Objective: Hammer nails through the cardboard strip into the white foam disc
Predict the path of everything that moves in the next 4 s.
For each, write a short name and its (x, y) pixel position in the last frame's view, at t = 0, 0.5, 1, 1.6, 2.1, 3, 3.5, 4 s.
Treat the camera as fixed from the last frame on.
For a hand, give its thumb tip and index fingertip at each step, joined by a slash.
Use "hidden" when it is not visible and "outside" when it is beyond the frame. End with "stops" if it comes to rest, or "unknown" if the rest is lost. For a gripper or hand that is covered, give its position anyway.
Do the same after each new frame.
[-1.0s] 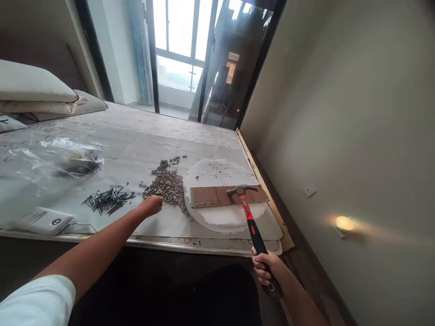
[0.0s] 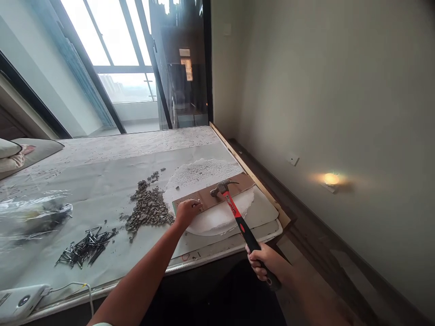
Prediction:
red and black claw hammer: (243, 226) (243, 224) (240, 225) (230, 224) (228, 231) (227, 183) (217, 185) (218, 185)
left hand: (201, 204)/(201, 207) (201, 206)/(200, 210) (202, 208)/(201, 211) (202, 210)/(202, 213) (193, 210)/(194, 207) (165, 210)/(166, 206) (155, 223)/(159, 219) (175, 226)/(183, 219)
right hand: (249, 259)/(250, 254) (253, 258)/(251, 252) (254, 260)/(254, 254) (254, 268)/(254, 264) (254, 270)/(251, 266) (247, 206)/(244, 204) (228, 195)/(232, 191) (203, 212)/(204, 210)

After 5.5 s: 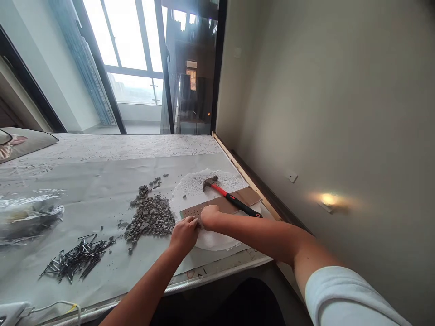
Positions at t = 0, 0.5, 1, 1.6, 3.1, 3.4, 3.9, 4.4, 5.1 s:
left hand: (197, 226)/(201, 227) (197, 226)/(199, 227) (197, 226)/(199, 226) (198, 227)/(200, 225) (200, 222)/(202, 226) (181, 217)/(182, 226) (187, 232)/(182, 236) (188, 232)/(182, 236) (186, 223)/(185, 230)

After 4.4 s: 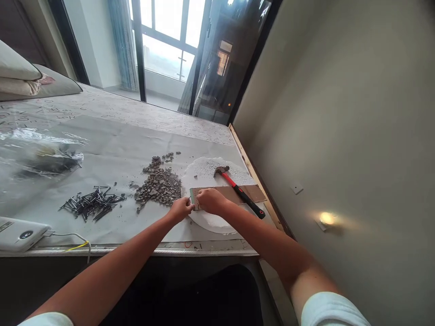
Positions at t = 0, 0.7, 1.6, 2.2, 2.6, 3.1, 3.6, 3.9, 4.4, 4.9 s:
left hand: (193, 206)/(189, 208) (197, 197)/(195, 202) (191, 198)/(194, 201) (193, 197)/(193, 200) stops
right hand: (202, 203)/(202, 204) (198, 196)/(199, 200) (204, 209)/(203, 211) (204, 197)/(204, 199) (198, 196)/(197, 197) (206, 208)/(204, 209) (206, 203)/(206, 204) (206, 191)/(205, 193) (207, 200)/(207, 203) (208, 207)/(206, 209)

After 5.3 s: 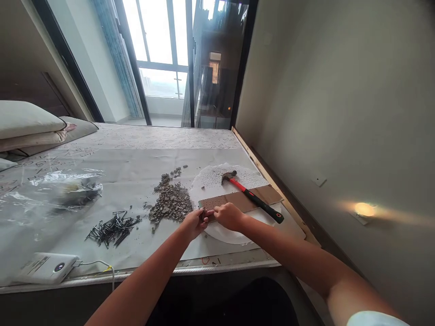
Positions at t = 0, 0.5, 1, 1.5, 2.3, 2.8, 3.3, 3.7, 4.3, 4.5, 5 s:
left hand: (204, 210)/(205, 211) (204, 210)/(207, 210) (206, 210)/(209, 208) (208, 209)/(210, 207) (211, 207)/(209, 202) (209, 209)/(211, 203) stops
right hand: (220, 217)/(219, 218) (217, 202)/(216, 203) (221, 208)/(220, 211) (224, 214)/(223, 216) (222, 209)/(223, 209) (217, 198)/(216, 200) (222, 203)/(221, 205) (227, 215)/(226, 217) (225, 211)/(224, 211) (222, 202)/(222, 202) (223, 205)/(223, 206)

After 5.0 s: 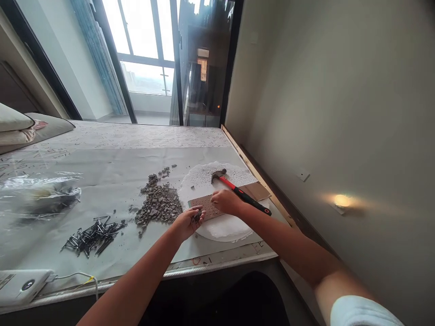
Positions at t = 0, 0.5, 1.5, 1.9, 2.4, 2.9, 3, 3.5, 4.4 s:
right hand: (212, 206)/(212, 207) (219, 214)/(218, 215) (218, 215)/(216, 216) (218, 215)/(216, 216) (217, 215)/(217, 218) (213, 218)/(213, 218) (211, 219)/(211, 217) (213, 221)/(213, 218) (212, 216)/(212, 215)

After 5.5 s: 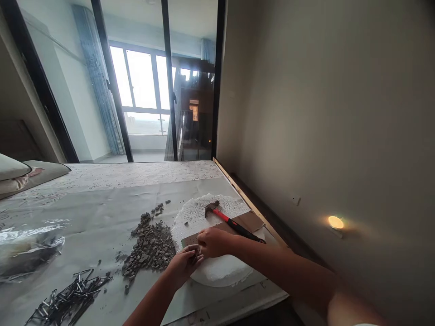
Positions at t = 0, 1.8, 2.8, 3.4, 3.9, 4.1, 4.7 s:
red and black claw hammer: (230, 223) (230, 223) (229, 221) (245, 242) (250, 240) (252, 242) (257, 246)
brown cardboard strip: (224, 231) (210, 236) stops
white foam disc: (218, 236) (210, 238) (209, 236) (212, 238) stops
left hand: (198, 253)/(197, 246) (205, 277)/(205, 271) (173, 233)/(174, 228) (191, 222)/(196, 219) (190, 220)/(189, 222) (190, 221)/(190, 222) (198, 215)/(197, 212)
right hand: (202, 247)/(203, 249) (247, 250)/(247, 243) (238, 245)/(234, 241) (259, 286)/(254, 275) (262, 286)/(255, 276) (263, 289)/(255, 279) (270, 297)/(260, 286)

